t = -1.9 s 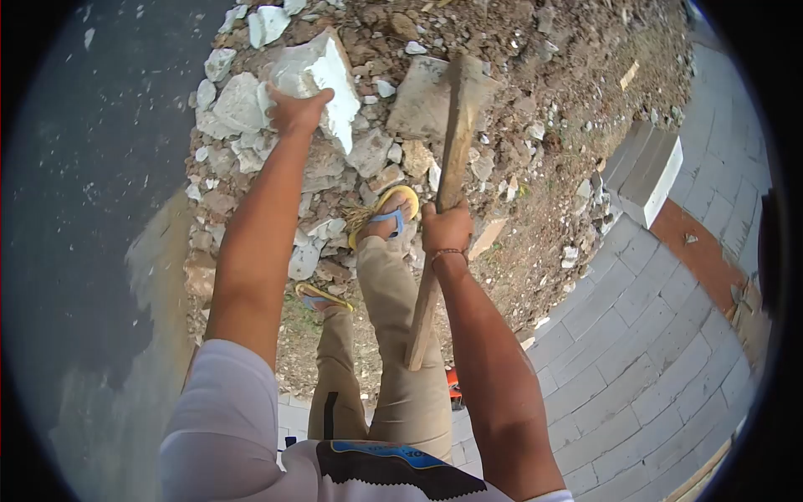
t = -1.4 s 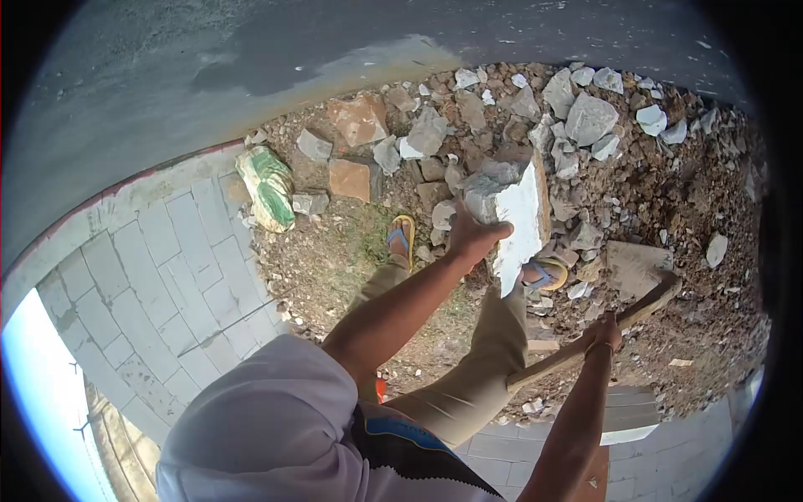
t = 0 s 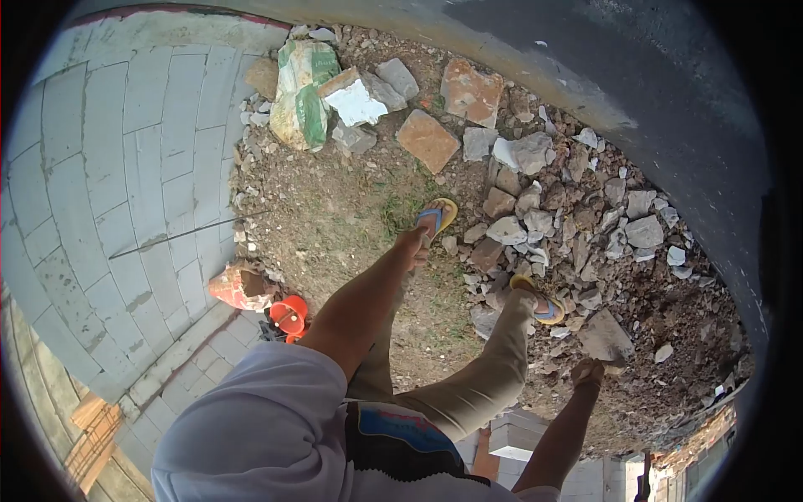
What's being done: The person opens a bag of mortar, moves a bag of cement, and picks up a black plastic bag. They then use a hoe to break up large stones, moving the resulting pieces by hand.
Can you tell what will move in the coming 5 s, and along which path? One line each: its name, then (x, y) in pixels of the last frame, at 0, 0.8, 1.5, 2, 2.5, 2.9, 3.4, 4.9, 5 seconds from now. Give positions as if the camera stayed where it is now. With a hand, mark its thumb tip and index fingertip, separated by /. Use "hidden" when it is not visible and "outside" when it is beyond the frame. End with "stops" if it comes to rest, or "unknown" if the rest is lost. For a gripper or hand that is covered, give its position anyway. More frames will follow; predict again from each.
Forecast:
wooden-handled hoe: (600, 351) (616, 360) (602, 361) (607, 362) (600, 313) (606, 345) (603, 352) (584, 290) (593, 291)
large white-faced concrete chunk: (358, 100) (358, 100) (358, 100) (358, 100) (358, 100) (358, 100) (385, 77) stops
small grey stone block: (397, 78) (397, 78) (397, 78) (397, 78) (407, 85) (433, 55) stops
left hand: (428, 221)/(423, 227) (287, 330)/(283, 324) (272, 287)/(266, 276) (391, 133)/(374, 126) (419, 74)/(390, 63) (387, 31)/(374, 40) (392, 81)/(370, 77) (502, 313)/(498, 295) (512, 322)/(508, 305)
right hand: (599, 352)/(592, 358) (608, 351)/(604, 353) (583, 352)/(578, 355) (580, 371)/(575, 378) (579, 372)/(571, 378) (580, 376)/(571, 382) (577, 374)/(569, 379) (534, 278)/(527, 279) (568, 280)/(562, 281)

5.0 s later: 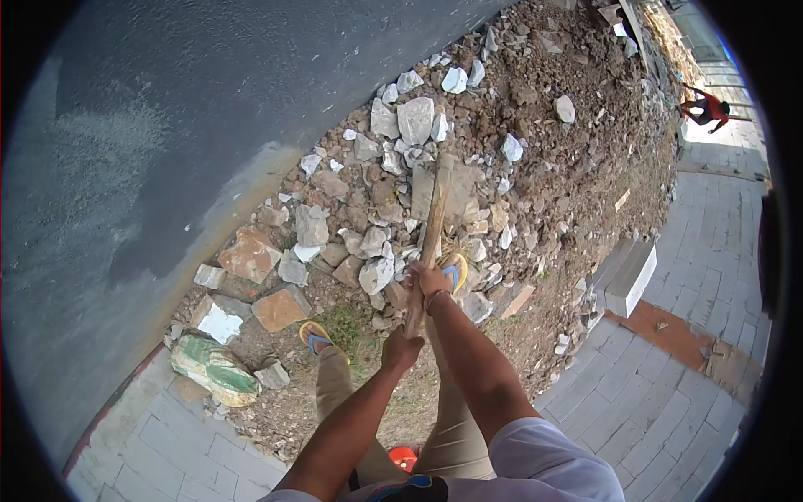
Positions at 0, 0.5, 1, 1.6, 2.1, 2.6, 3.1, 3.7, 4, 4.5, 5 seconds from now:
wooden-handled hoe: (434, 226) (555, 110) (423, 117) (390, 251) (443, 139) (407, 193) (339, 266) (452, 221) (397, 279) (665, 186) (596, 124)
left hand: (421, 336)/(408, 330) (496, 193)/(473, 186) (393, 204)/(376, 206) (329, 368)/(317, 357) (396, 210)/(374, 200) (333, 315)/(312, 297) (294, 391)/(274, 375) (416, 312)/(393, 300) (365, 397)/(347, 386) (551, 259)/(544, 239) (564, 177)/(555, 171)
right hand: (411, 254)/(412, 260) (528, 114)/(528, 117) (407, 123)/(415, 130) (340, 300)/(339, 299) (425, 140)/(426, 147) (364, 218)/(372, 217) (306, 293)/(307, 295) (432, 227)/(429, 235) (372, 308)/(376, 312) (637, 186)/(632, 193) (579, 129)/(584, 135)

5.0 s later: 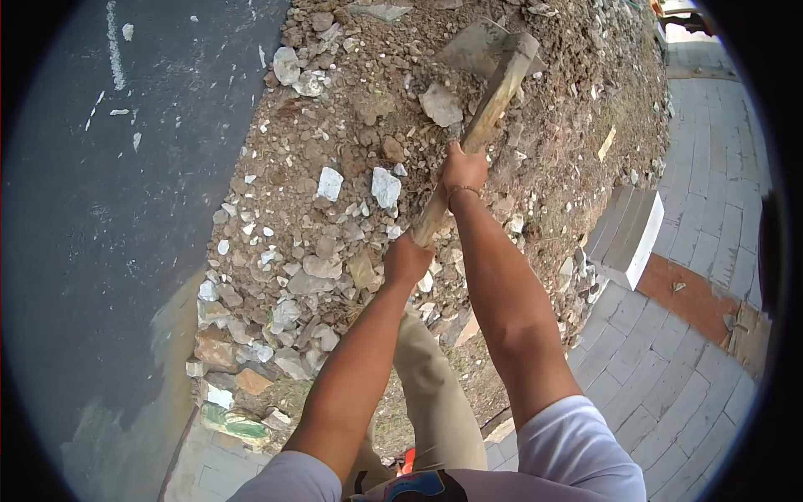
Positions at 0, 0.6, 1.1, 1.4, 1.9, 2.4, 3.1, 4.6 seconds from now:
wooden-handled hoe: (487, 115) (386, 293) (358, 414) (483, 280) (431, 182) (358, 352) (395, 158) (546, 101)
left hand: (434, 240)/(423, 229) (353, 381)/(343, 373) (336, 485)/(326, 480) (395, 378)/(383, 368) (398, 289)/(387, 276) (349, 440)/(341, 436) (381, 276)/(368, 264) (487, 230)/(463, 209)
right hand: (458, 136)/(472, 141) (364, 289)/(364, 296) (330, 448)/(330, 447) (391, 364)/(399, 347) (405, 196)/(406, 205) (333, 395)/(334, 397) (371, 166)/(395, 164) (512, 107)/(526, 105)

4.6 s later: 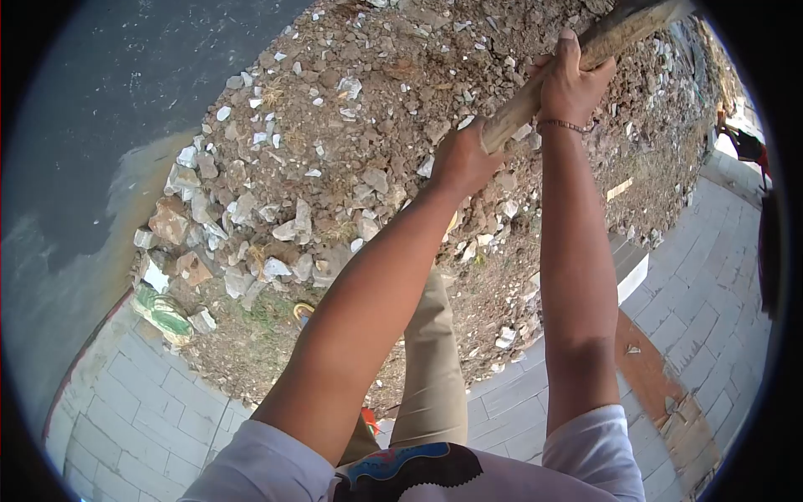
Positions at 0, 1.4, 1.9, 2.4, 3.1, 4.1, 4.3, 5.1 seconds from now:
wooden-handled hoe: (596, 48) (536, 91) (340, 189) (356, 298) (342, 164) (225, 236) (293, 275) (392, 245)
angular white stone slab: hidden (351, 122) (351, 122) (351, 122) (351, 122) (351, 122) (262, 237) (279, 350)
left hand: (502, 149)/(485, 122) (448, 216)/(438, 190) (324, 315)/(321, 299) (322, 392)/(314, 381) (343, 283)/(330, 270) (281, 301)/(272, 292) (332, 351)/(319, 343) (375, 302)/(367, 286)
right hand: (567, 29)/(578, 43) (489, 100)/(502, 107) (315, 221)/(338, 213) (311, 347)/(314, 344) (333, 180)/(353, 182) (233, 270)/(246, 249) (298, 317)/(306, 310) (377, 232)/(389, 231)

